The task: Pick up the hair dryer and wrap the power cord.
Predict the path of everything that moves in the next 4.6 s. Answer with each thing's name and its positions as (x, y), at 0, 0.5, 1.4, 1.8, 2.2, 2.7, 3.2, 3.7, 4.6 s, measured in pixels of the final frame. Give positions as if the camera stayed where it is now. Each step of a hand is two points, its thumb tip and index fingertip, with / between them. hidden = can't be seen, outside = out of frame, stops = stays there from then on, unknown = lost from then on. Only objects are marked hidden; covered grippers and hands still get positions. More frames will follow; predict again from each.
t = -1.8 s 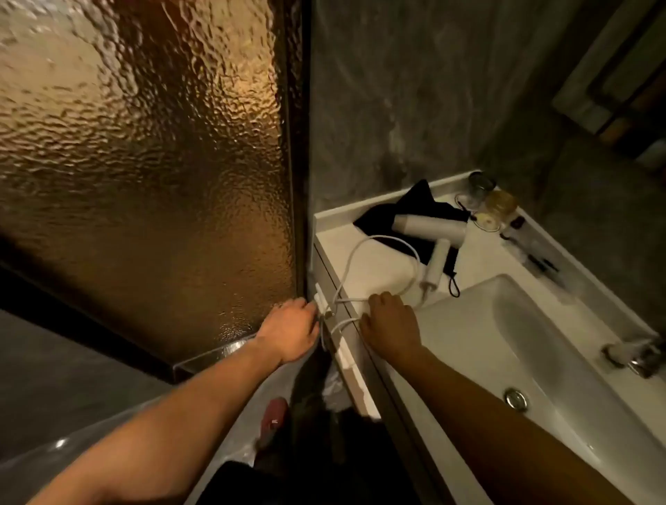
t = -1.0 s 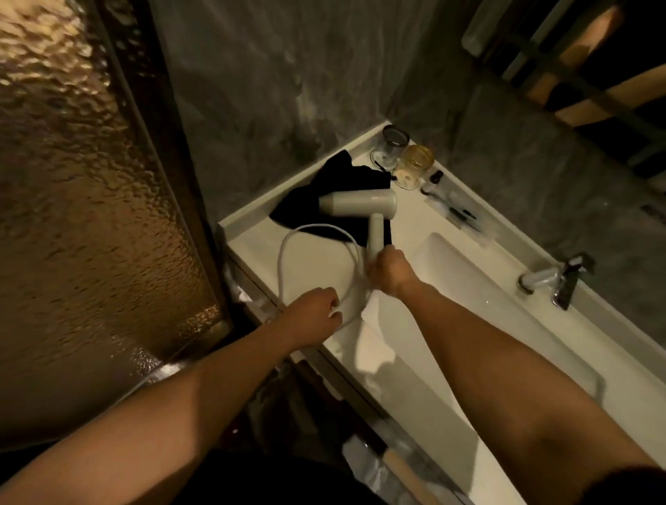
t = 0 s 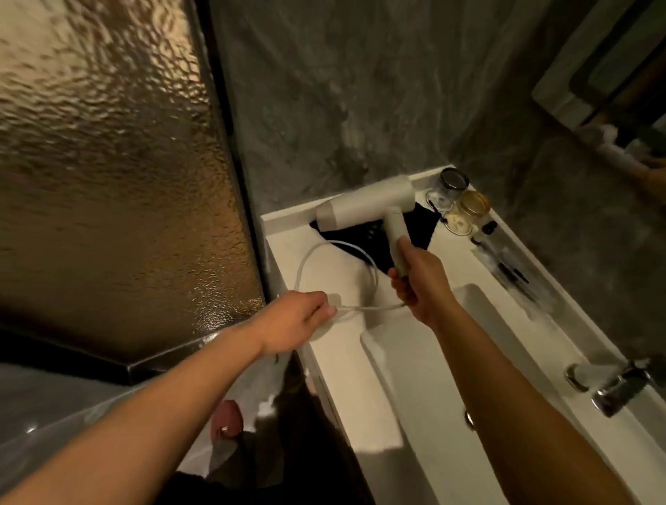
white corded hair dryer: (380, 208) (177, 227) outside outside outside outside outside outside outside
left hand: (333, 309)/(318, 322) (141, 314)/(129, 334) outside outside outside outside outside outside outside
right hand: (401, 240)/(390, 256) (243, 248)/(253, 262) outside outside outside outside outside outside outside

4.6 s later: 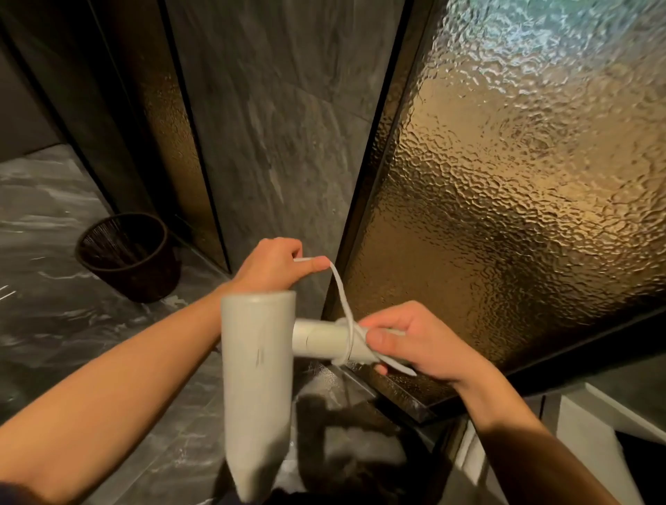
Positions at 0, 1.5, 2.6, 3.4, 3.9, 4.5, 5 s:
white corded hair dryer: (273, 359) (392, 255) (380, 281) (362, 379) (454, 227) (378, 363) (411, 236)
left hand: (331, 256)/(292, 268) (444, 280)/(400, 297) (358, 305)/(358, 312) (428, 290)/(388, 242) (398, 311)/(384, 337) (441, 285)/(421, 228) (437, 283)/(422, 321)
right hand: (361, 331)/(346, 339) (515, 289)/(465, 311) (515, 314)/(461, 324) (446, 367)/(445, 372) (514, 284)/(493, 299) (434, 348)/(447, 357) (519, 283)/(475, 290)

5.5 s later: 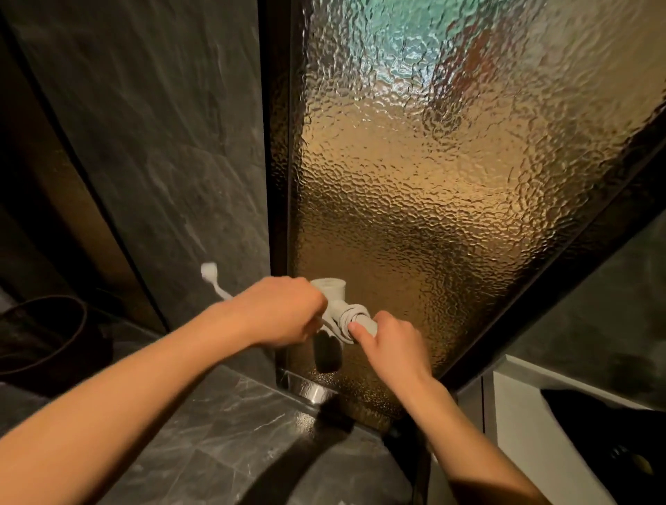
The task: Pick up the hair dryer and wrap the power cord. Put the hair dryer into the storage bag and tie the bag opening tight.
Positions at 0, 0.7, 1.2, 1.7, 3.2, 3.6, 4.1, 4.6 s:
white corded hair dryer: (334, 307) (293, 327) (356, 290) (294, 370) (461, 313) (548, 350) outside outside
black drawstring storage bag: (614, 443) (614, 443) (614, 443) (614, 443) (614, 443) (614, 443) (614, 443) (595, 454)
left hand: (324, 317)/(315, 313) (348, 323)/(337, 332) (333, 331)/(320, 328) (364, 287)/(338, 272) (504, 402)/(512, 379) (599, 482)/(596, 435) outside outside
right hand: (353, 320)/(374, 332) (398, 318)/(365, 323) (386, 309)/(400, 328) (371, 349)/(380, 366) (520, 377)/(479, 382) (582, 427)/(573, 447) outside outside

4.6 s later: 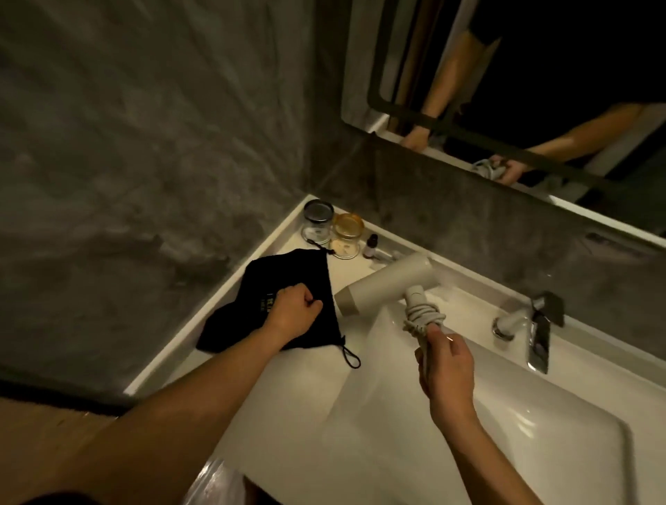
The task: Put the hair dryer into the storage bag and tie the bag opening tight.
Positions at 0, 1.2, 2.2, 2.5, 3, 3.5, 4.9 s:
white corded hair dryer: (398, 285) (410, 374) (366, 386) (350, 395) (334, 407) (320, 402) (299, 384)
black drawstring storage bag: (275, 299) (289, 335) (256, 367) (273, 367) (275, 351) (280, 344) (280, 331)
left hand: (321, 302)/(310, 304) (329, 363)/(324, 379) (323, 365)/(310, 374) (326, 340)/(318, 348) (339, 377)/(342, 375) (257, 416)/(250, 394) (220, 411)/(225, 403)
right hand: (431, 324)/(423, 343) (436, 422)/(427, 444) (389, 422)/(392, 441) (363, 453)/(377, 468) (345, 398)/(343, 421) (313, 382)/(310, 378) (355, 333)/(362, 338)

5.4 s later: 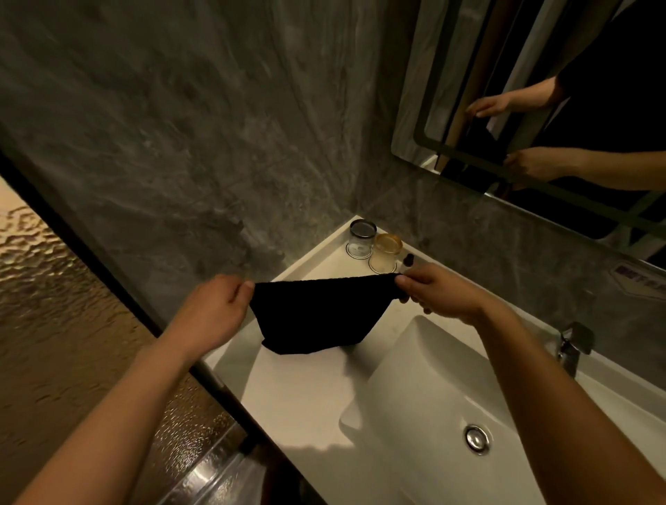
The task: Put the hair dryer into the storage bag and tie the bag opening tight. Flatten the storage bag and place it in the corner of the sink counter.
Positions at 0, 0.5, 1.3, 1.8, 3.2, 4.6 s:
black drawstring storage bag: (321, 311) (324, 336) (327, 393) (327, 388) outside outside
left hand: (251, 279)/(246, 301) (215, 312)/(211, 325) (284, 398)/(272, 407) (297, 358)/(278, 373) outside outside
right hand: (397, 277)/(395, 296) (446, 309)/(442, 315) (402, 384)/(400, 390) (354, 353)/(362, 372) outside outside

